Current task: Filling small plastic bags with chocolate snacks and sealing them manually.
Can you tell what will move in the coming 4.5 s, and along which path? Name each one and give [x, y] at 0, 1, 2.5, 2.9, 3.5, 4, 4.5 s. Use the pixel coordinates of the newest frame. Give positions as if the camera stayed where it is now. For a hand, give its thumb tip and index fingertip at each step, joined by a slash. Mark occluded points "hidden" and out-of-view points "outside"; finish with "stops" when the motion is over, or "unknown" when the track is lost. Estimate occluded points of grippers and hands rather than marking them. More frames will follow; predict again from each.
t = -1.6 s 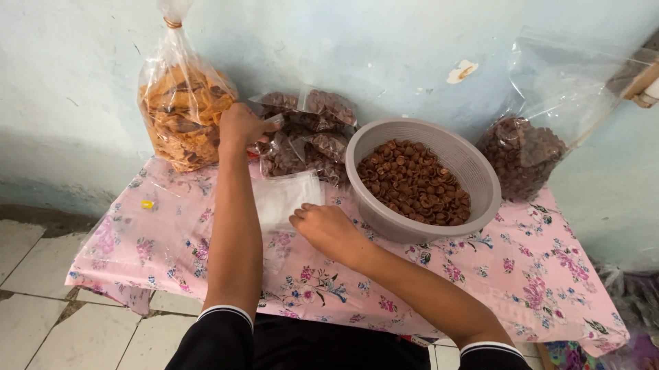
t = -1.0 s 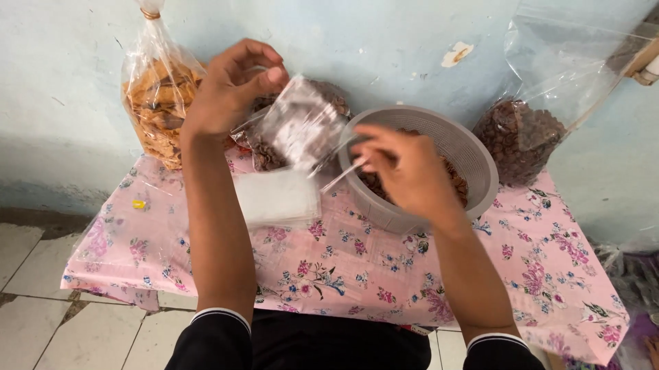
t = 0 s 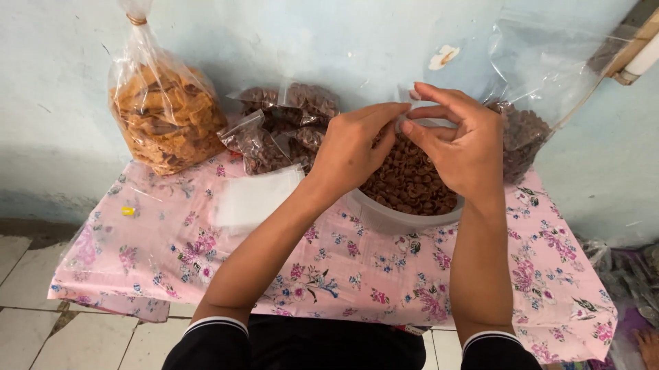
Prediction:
small clear zip bag: [402, 118] [380, 142] [384, 123] [386, 132] [364, 129] [364, 134] [365, 139]
left hand: [394, 125]/[407, 104] [409, 135]/[404, 126] [435, 183]/[451, 118] [420, 152]/[433, 99] [391, 148]/[413, 109] [394, 152]/[404, 121] [393, 156]/[405, 123]
right hand: [403, 122]/[418, 85] [396, 154]/[405, 80] [412, 140]/[423, 121] [410, 143]/[420, 120] [439, 138]/[443, 122] [370, 203]/[397, 190] [366, 190]/[384, 192]

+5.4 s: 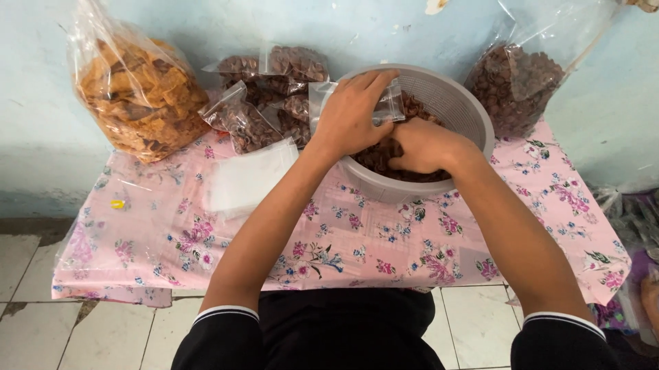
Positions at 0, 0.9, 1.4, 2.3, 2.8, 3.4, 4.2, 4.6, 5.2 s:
small clear zip bag: [355, 105] [351, 107] [350, 102] [353, 105] [344, 93] [344, 96] [344, 102] stops
left hand: [390, 120]/[396, 73] [389, 117]/[389, 76] [386, 115]/[387, 65] [390, 119]/[390, 71] [378, 98]/[366, 40] [380, 103]/[371, 53] [381, 111]/[374, 64] [380, 114]/[377, 71] [384, 117]/[378, 77]
right hand: [391, 164]/[395, 158] [396, 157]/[396, 150] [425, 108]/[422, 100] [410, 96]/[402, 84] [384, 103]/[392, 83] [370, 119]/[372, 105] [387, 119]/[388, 112] [397, 131]/[401, 114] [387, 95]/[393, 92]

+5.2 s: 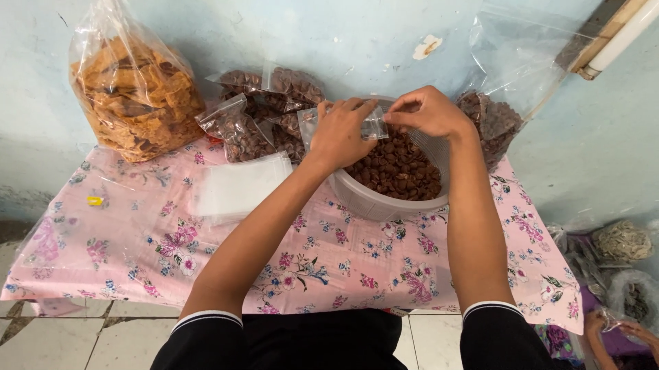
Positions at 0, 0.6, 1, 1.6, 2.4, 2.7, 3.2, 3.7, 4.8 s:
right hand: [383, 120]/[387, 118] [376, 122]/[377, 118] [390, 130]/[389, 121] [388, 136]/[389, 130] [378, 151]/[383, 138] [379, 137]/[382, 130] [382, 124]/[384, 122] [386, 107]/[387, 100] [379, 109]/[380, 101]

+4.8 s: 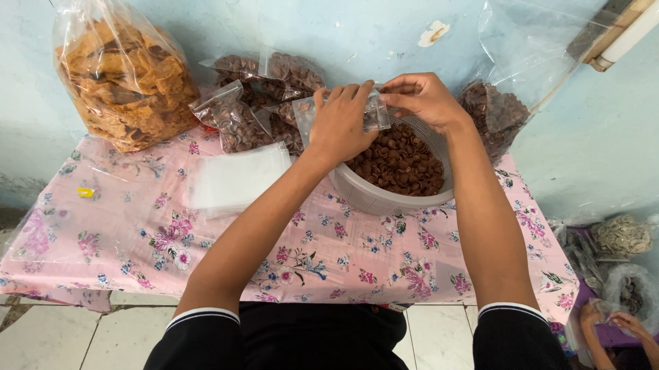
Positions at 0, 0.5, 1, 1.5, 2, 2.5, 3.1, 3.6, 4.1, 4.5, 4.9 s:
right hand: [381, 99]/[382, 90] [387, 89]/[386, 90] [371, 142]/[383, 136] [384, 121]/[381, 120] [388, 116]/[379, 114] [385, 100]/[384, 96] [385, 93]/[384, 93] [385, 104]/[381, 97] [387, 100]/[386, 95] [383, 103]/[381, 93] [381, 131]/[372, 120]

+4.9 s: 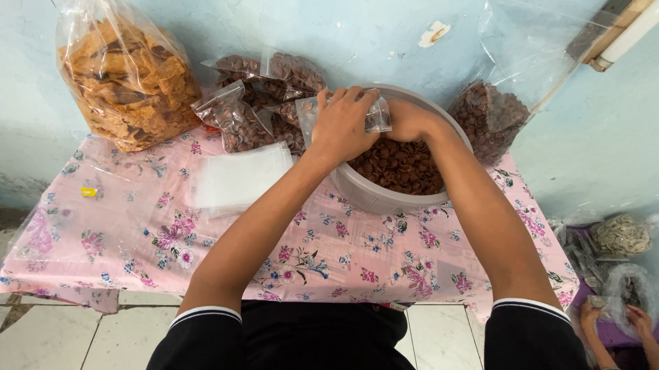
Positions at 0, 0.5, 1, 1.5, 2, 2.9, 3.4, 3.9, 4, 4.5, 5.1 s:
left hand: [377, 131]/[375, 95] [378, 131]/[375, 94] [377, 131]/[374, 94] [376, 133]/[374, 95] [377, 132]/[374, 95] [376, 130]/[373, 95] [363, 122]/[370, 94] [376, 112]/[363, 71] [373, 113]/[358, 60] [365, 119]/[370, 92] [364, 122]/[372, 89]
right hand: [382, 131]/[373, 120] [364, 140]/[360, 122] [369, 135]/[366, 121] [392, 122]/[385, 111] [379, 118]/[379, 113] [373, 129]/[366, 124] [374, 133]/[368, 127] [379, 130]/[374, 130] [367, 133]/[370, 130] [385, 132]/[384, 132] [377, 134]/[374, 125]

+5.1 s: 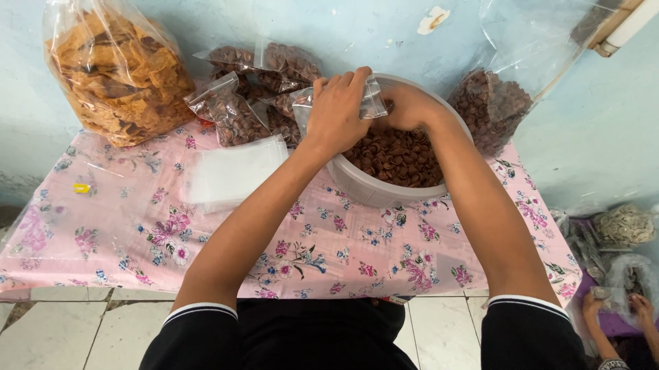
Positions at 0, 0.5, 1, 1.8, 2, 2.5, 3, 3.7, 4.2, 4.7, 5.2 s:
right hand: [375, 126]/[371, 117] [369, 129]/[379, 127] [388, 114]/[373, 111] [365, 135]/[368, 123] [368, 127]/[374, 122] [382, 113]/[374, 109] [376, 114]/[377, 105] [373, 79]/[379, 80] [368, 131]/[368, 124] [356, 144]/[361, 129] [382, 118]/[367, 108]

